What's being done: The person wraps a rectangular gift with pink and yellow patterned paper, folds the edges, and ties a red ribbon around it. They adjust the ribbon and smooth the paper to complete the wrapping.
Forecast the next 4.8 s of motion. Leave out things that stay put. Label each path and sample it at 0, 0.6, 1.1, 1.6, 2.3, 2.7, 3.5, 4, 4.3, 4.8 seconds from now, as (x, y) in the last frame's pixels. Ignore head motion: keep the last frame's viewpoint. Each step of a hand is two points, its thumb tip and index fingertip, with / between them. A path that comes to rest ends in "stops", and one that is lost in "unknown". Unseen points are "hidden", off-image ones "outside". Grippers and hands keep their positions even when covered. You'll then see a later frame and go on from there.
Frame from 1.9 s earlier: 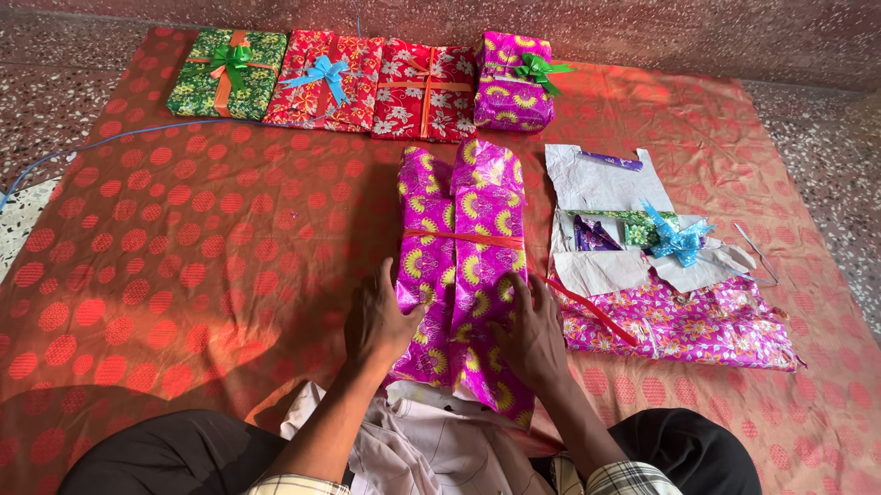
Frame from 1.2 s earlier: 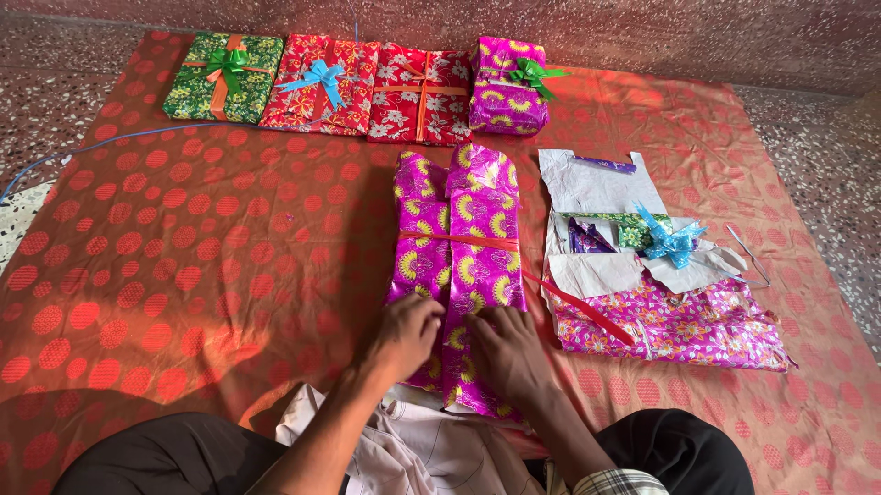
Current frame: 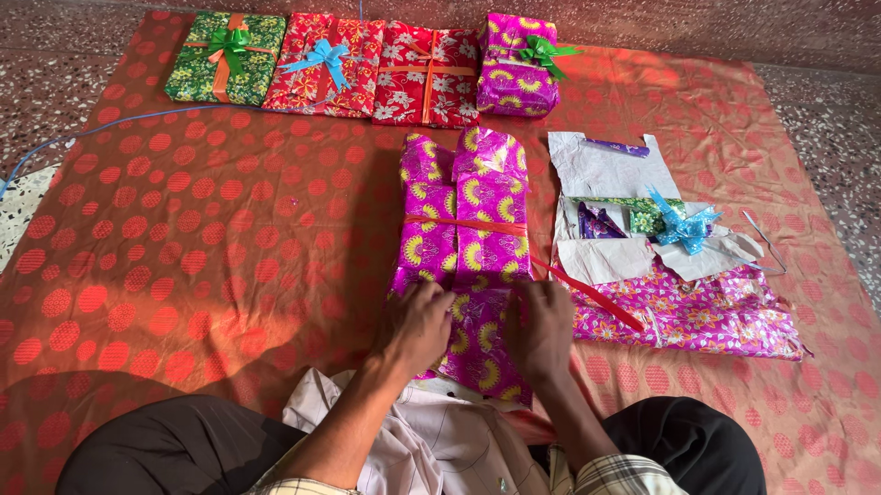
gift box in pink and yellow paper tied with red ribbon: (464, 256) (432, 259) (432, 255) (426, 251) (442, 226) stops
left hand: (444, 317)/(449, 289) (383, 285)/(364, 281) (387, 291)/(362, 292) (364, 303)/(349, 307) (388, 313)/(374, 268) (388, 315)/(372, 274) (416, 322)/(409, 312) (446, 346)/(447, 299) (446, 334)/(444, 324) (438, 325)/(430, 318)
right hand: (510, 301)/(515, 286) (483, 303)/(493, 276) (484, 296)/(503, 291) (487, 308)/(507, 309) (500, 310)/(520, 279) (491, 334)/(500, 302) (476, 353)/(488, 313) (505, 327)/(508, 314) (509, 327)/(515, 307) (505, 334)/(507, 308)

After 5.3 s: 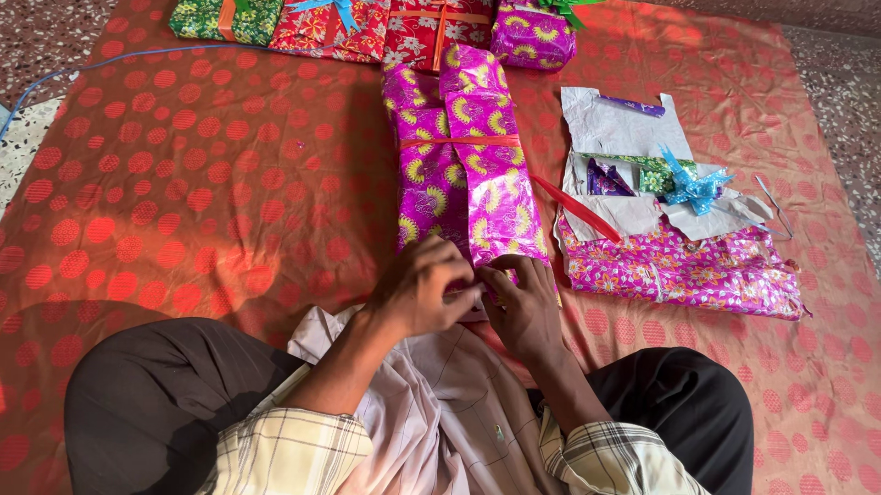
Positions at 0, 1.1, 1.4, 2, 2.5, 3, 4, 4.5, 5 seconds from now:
gift box in pink and yellow paper tied with red ribbon: (463, 170) (466, 177) (467, 178) (463, 179) (464, 176) (472, 187) (469, 187) (464, 191) (461, 191)
left hand: (471, 287)/(462, 276) (415, 247)/(397, 211) (418, 243)/(409, 223) (454, 287)/(454, 277) (452, 285)/(452, 277) (382, 229)/(395, 212) (413, 234)/(413, 241) (449, 253)/(454, 246) (477, 241)/(459, 254)
right hand: (487, 295)/(480, 267) (460, 325)/(466, 317) (483, 319)/(496, 295) (505, 297)/(520, 284) (486, 284)/(490, 267) (463, 260)/(460, 249) (517, 311)/(513, 324) (567, 248)/(576, 236) (524, 259)/(521, 256)

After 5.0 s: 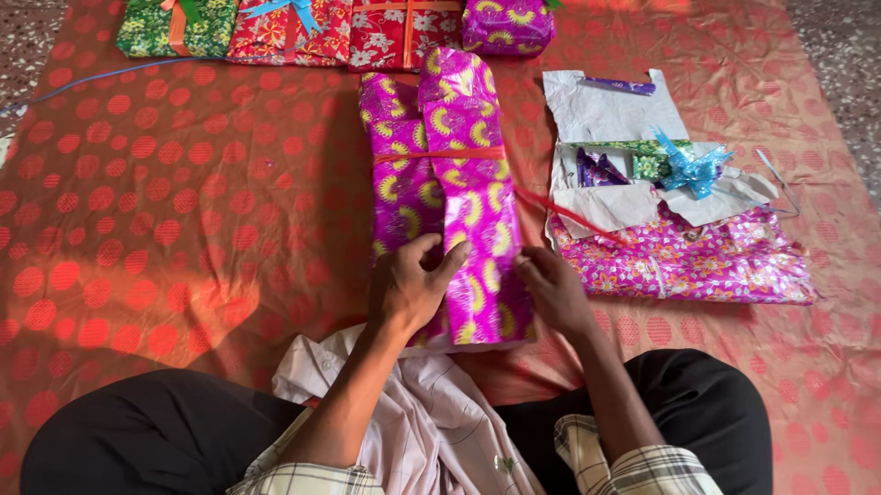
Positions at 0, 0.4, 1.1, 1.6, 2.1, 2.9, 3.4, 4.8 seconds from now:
gift box in pink and yellow paper tied with red ribbon: (445, 197) (443, 199) (442, 204) (443, 196) (440, 197) (467, 237) (483, 239) (479, 257)
left hand: (465, 248)/(449, 263) (454, 254)/(464, 241) (375, 238)/(375, 231) (367, 236)/(366, 224) (365, 221)/(370, 217) (351, 218)/(357, 189) (399, 258)/(380, 192) (357, 230)/(361, 214)
right hand: (519, 259)/(515, 255) (530, 247)/(529, 235) (520, 250)/(507, 242) (508, 249)/(500, 242) (510, 238)/(509, 205) (562, 237)/(547, 211) (570, 268)/(561, 229) (536, 261)/(541, 228)

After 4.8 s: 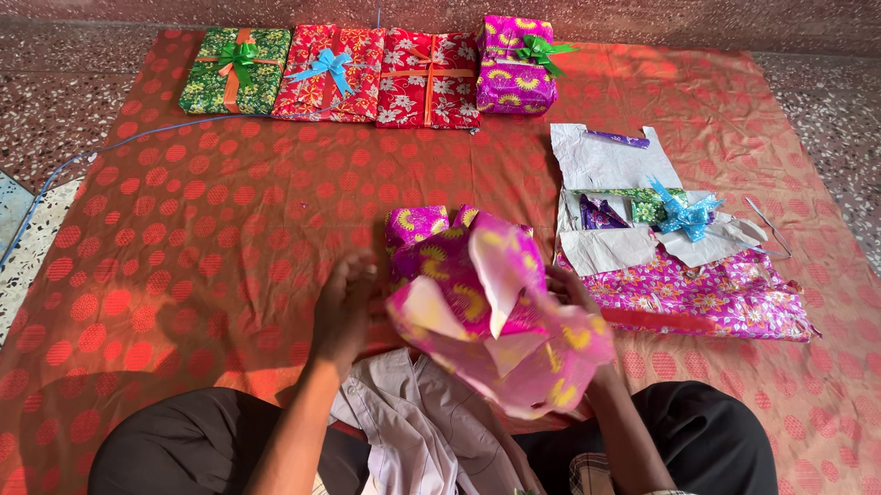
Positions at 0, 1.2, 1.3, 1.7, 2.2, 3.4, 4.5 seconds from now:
gift box in pink and yellow paper tied with red ribbon: (485, 296) (464, 291) (464, 290) (462, 290) (463, 252) (467, 252) (478, 254)
left hand: (372, 269)/(376, 254) (414, 307)/(384, 278) (413, 307)/(385, 276) (405, 275)/(382, 248) (424, 222)/(410, 181) (422, 279)/(404, 268) (428, 283)/(398, 266)
right hand: (539, 301)/(543, 269) (518, 297)/(520, 279) (517, 296)/(519, 277) (521, 281)/(529, 261) (509, 225)/(515, 186) (527, 289)/(544, 266) (515, 295)/(549, 251)

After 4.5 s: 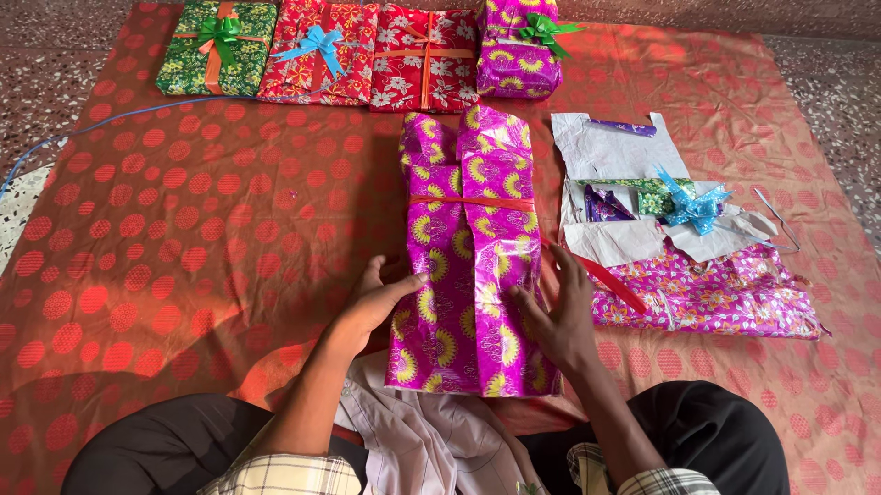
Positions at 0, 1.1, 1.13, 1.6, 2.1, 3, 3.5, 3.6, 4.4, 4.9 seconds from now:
left hand: (422, 275)/(391, 257) (411, 299)/(408, 288) (409, 300)/(407, 287) (396, 296)/(390, 283) (386, 290)/(390, 293) (423, 264)/(405, 238) (497, 307)/(493, 295) (495, 293)/(504, 288) (496, 284)/(513, 277) (491, 269)/(514, 270)
right hand: (512, 287)/(546, 242) (421, 392)/(422, 360) (422, 389)/(423, 356) (431, 370)/(442, 317) (432, 376)/(446, 331) (540, 296)/(544, 279) (540, 300)/(537, 289) (542, 303)/(536, 291) (551, 290)/(535, 285) (555, 285)/(536, 279)

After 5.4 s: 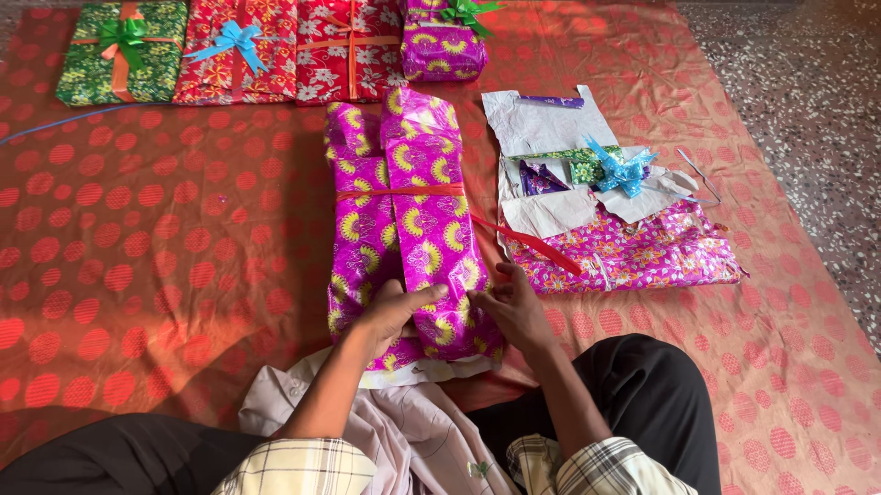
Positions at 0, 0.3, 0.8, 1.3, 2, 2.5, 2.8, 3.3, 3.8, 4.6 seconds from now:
left hand: (446, 287)/(440, 285) (441, 312)/(429, 297) (398, 294)/(385, 288) (397, 305)/(394, 297) (406, 309)/(400, 323) (420, 322)/(419, 309) (407, 324)/(391, 303) (406, 305)/(417, 277) (402, 303)/(410, 265) (405, 304)/(409, 264)
right hand: (470, 295)/(498, 265) (470, 332)/(490, 282) (476, 304)/(491, 266) (431, 325)/(427, 292) (435, 323)/(432, 308) (454, 309)/(449, 297) (442, 335)/(433, 315) (436, 314)/(425, 277) (429, 307)/(421, 270) (449, 293)/(450, 268)

